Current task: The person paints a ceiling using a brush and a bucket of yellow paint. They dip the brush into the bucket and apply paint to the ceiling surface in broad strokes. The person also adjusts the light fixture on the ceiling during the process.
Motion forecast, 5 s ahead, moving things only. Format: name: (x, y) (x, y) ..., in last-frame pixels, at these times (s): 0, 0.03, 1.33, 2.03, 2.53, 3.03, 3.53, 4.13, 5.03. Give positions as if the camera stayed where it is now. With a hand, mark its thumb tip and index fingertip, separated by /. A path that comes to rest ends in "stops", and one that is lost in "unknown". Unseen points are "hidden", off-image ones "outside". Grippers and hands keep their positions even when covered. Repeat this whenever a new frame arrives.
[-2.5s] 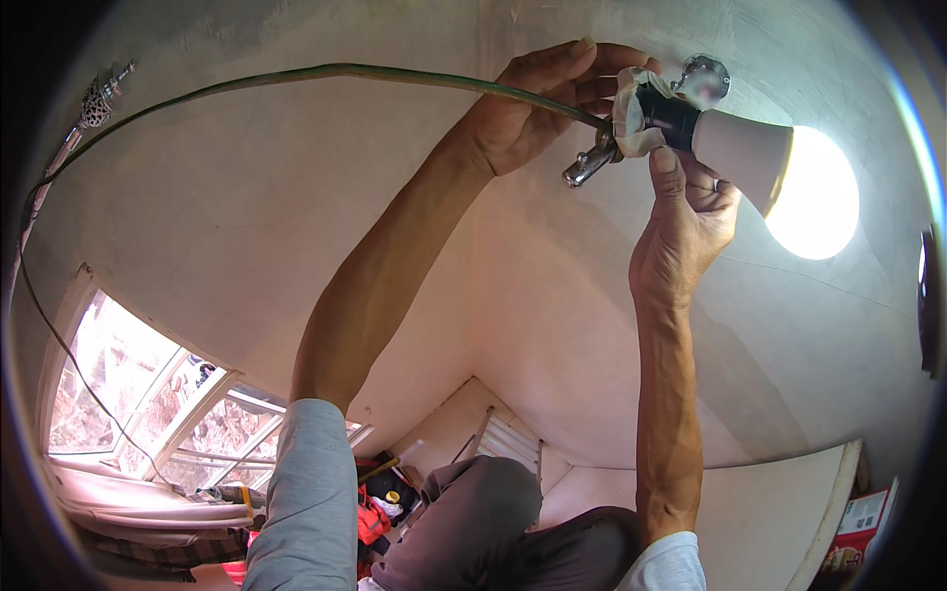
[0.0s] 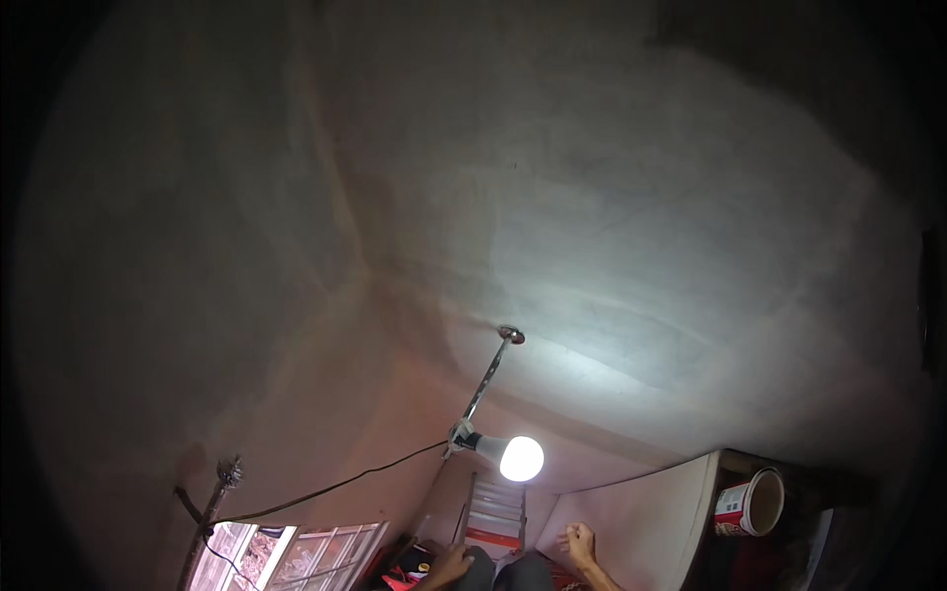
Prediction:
red and white paint bucket: (750, 505) (750, 505) (749, 502) (747, 503) (751, 501) (658, 525) (632, 540) (626, 539) (615, 539)
paintbrush with yellow handle: hidden hidden hidden hidden hidden (652, 529) (638, 546) (611, 516) (598, 518)
left hand: (471, 555)/(466, 543) (474, 560)/(469, 548) outside outside outside/(589, 577) (619, 554)/(583, 524) (567, 568)/(568, 536) (562, 568)/(560, 535) (554, 572)/(548, 542)
right hand: (570, 525)/(566, 524) (569, 533)/(565, 531) (749, 519)/(732, 523) (749, 523)/(742, 524) (759, 541)/(739, 543) (667, 580)/(669, 563) (678, 575)/(694, 563) (605, 528)/(615, 510) (605, 524)/(600, 509)

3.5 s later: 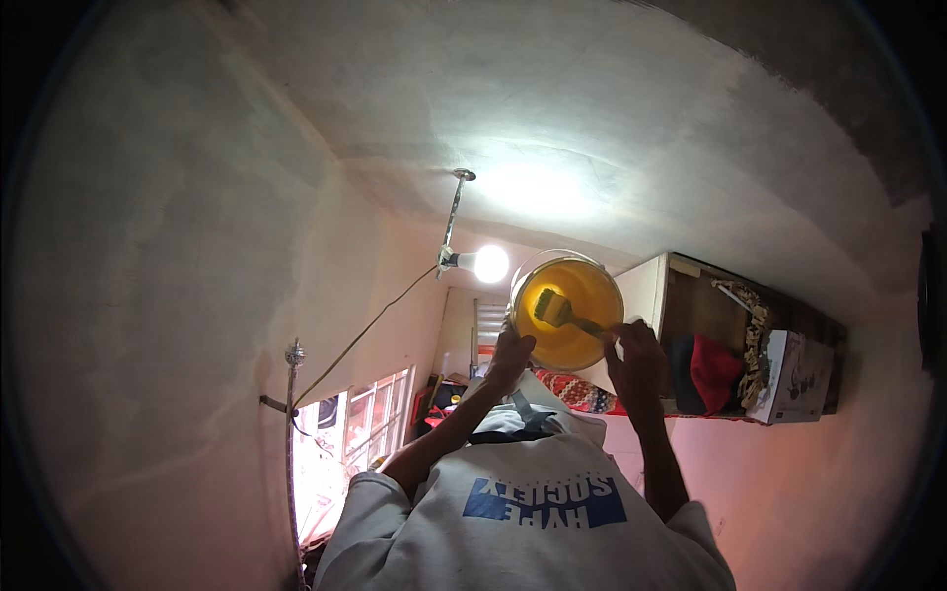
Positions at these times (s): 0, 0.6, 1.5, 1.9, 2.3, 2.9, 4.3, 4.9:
red and white paint bucket: (567, 313) (562, 312) (558, 314) (553, 314) (555, 312) (555, 322) (511, 358) (505, 354)
paintbrush with yellow handle: (570, 316) (553, 298) (547, 301) (545, 308) (545, 308) (553, 312) (553, 345) (597, 139)
left hand: (531, 338)/(529, 316) (526, 338)/(523, 316) (525, 344)/(519, 325) (530, 338)/(526, 327) (530, 336)/(525, 327) (524, 343)/(526, 336) (504, 392)/(493, 365) (495, 367)/(492, 351)
right hand: (601, 339)/(612, 332) (548, 305)/(553, 292) (551, 305)/(546, 294) (551, 314)/(546, 301) (550, 316)/(544, 302) (554, 316)/(552, 309) (567, 348)/(563, 342) (613, 137)/(613, 122)

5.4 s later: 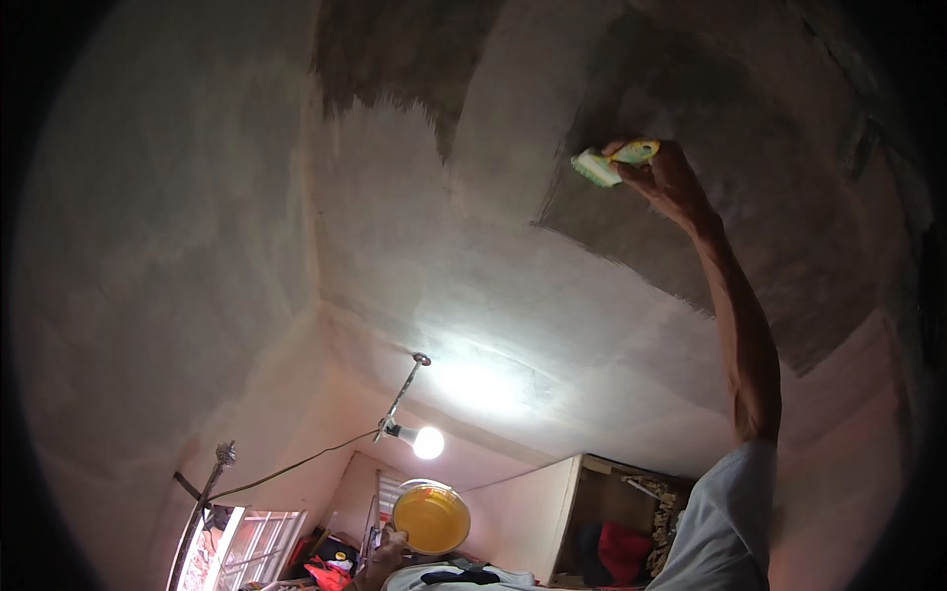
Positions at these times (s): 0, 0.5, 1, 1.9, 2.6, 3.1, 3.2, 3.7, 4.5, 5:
paintbrush with yellow handle: (614, 160) (595, 183) (593, 216) (660, 49) (649, 80) (646, 67) (638, 42) (605, 101) (582, 129) (614, 74)
right hand: (619, 164)/(613, 153) (606, 198)/(590, 185) (598, 218)/(592, 205) (679, 60)/(663, 39) (667, 86)/(650, 63) (646, 73)/(626, 47) (644, 49)/(626, 23) (621, 112)/(605, 81) (597, 141)/(577, 116) (630, 79)/(626, 66)

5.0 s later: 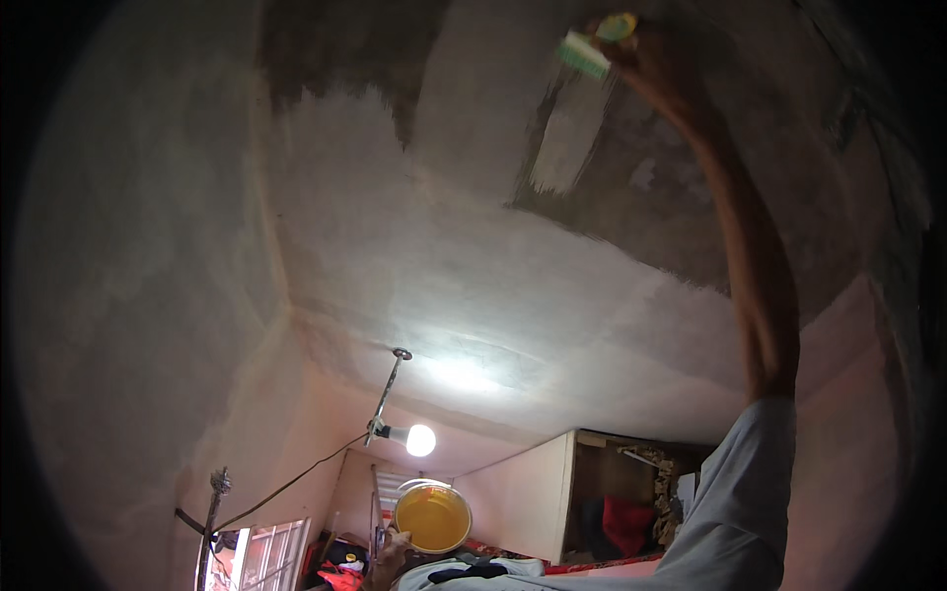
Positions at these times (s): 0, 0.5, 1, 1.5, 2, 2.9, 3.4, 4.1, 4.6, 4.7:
paintbrush with yellow handle: (599, 44) (568, 153) (557, 157) (546, 161) (594, 94) (568, 143) (517, 243) (508, 245) (568, 202) (550, 236)
right hand: (618, 49)/(612, 35) (577, 161)/(558, 142) outside (551, 177)/(538, 161) (589, 109)/(585, 88) (567, 150)/(559, 135) (519, 254)/(515, 250) (509, 258)/(500, 247) (569, 217)/(559, 200) (549, 254)/(541, 245)

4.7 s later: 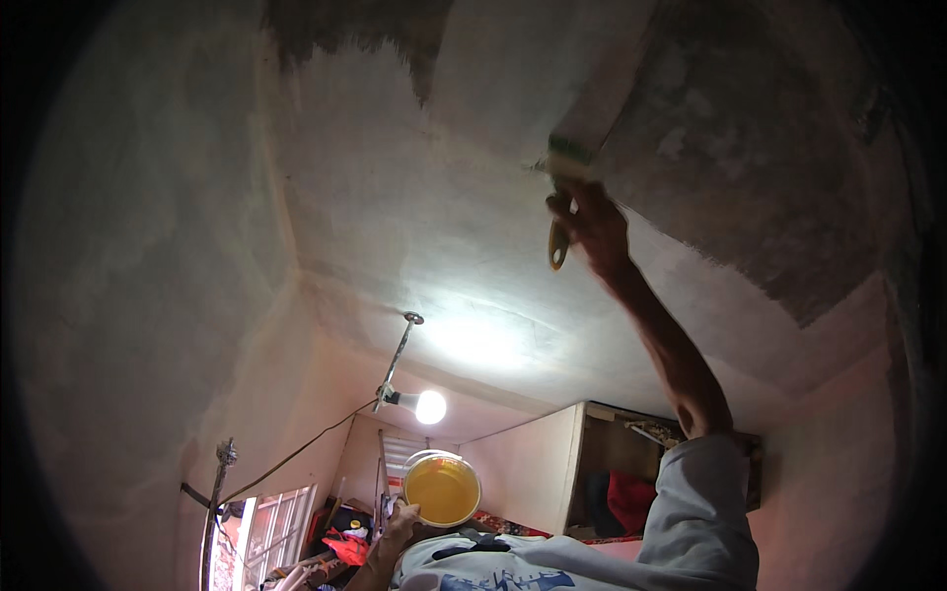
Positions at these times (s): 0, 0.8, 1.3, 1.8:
paintbrush with yellow handle: (564, 195) (548, 195) (549, 164) (518, 227)
right hand: (562, 214)/(554, 204) (545, 212)/(543, 201) (553, 164)/(551, 159) (524, 243)/(512, 226)

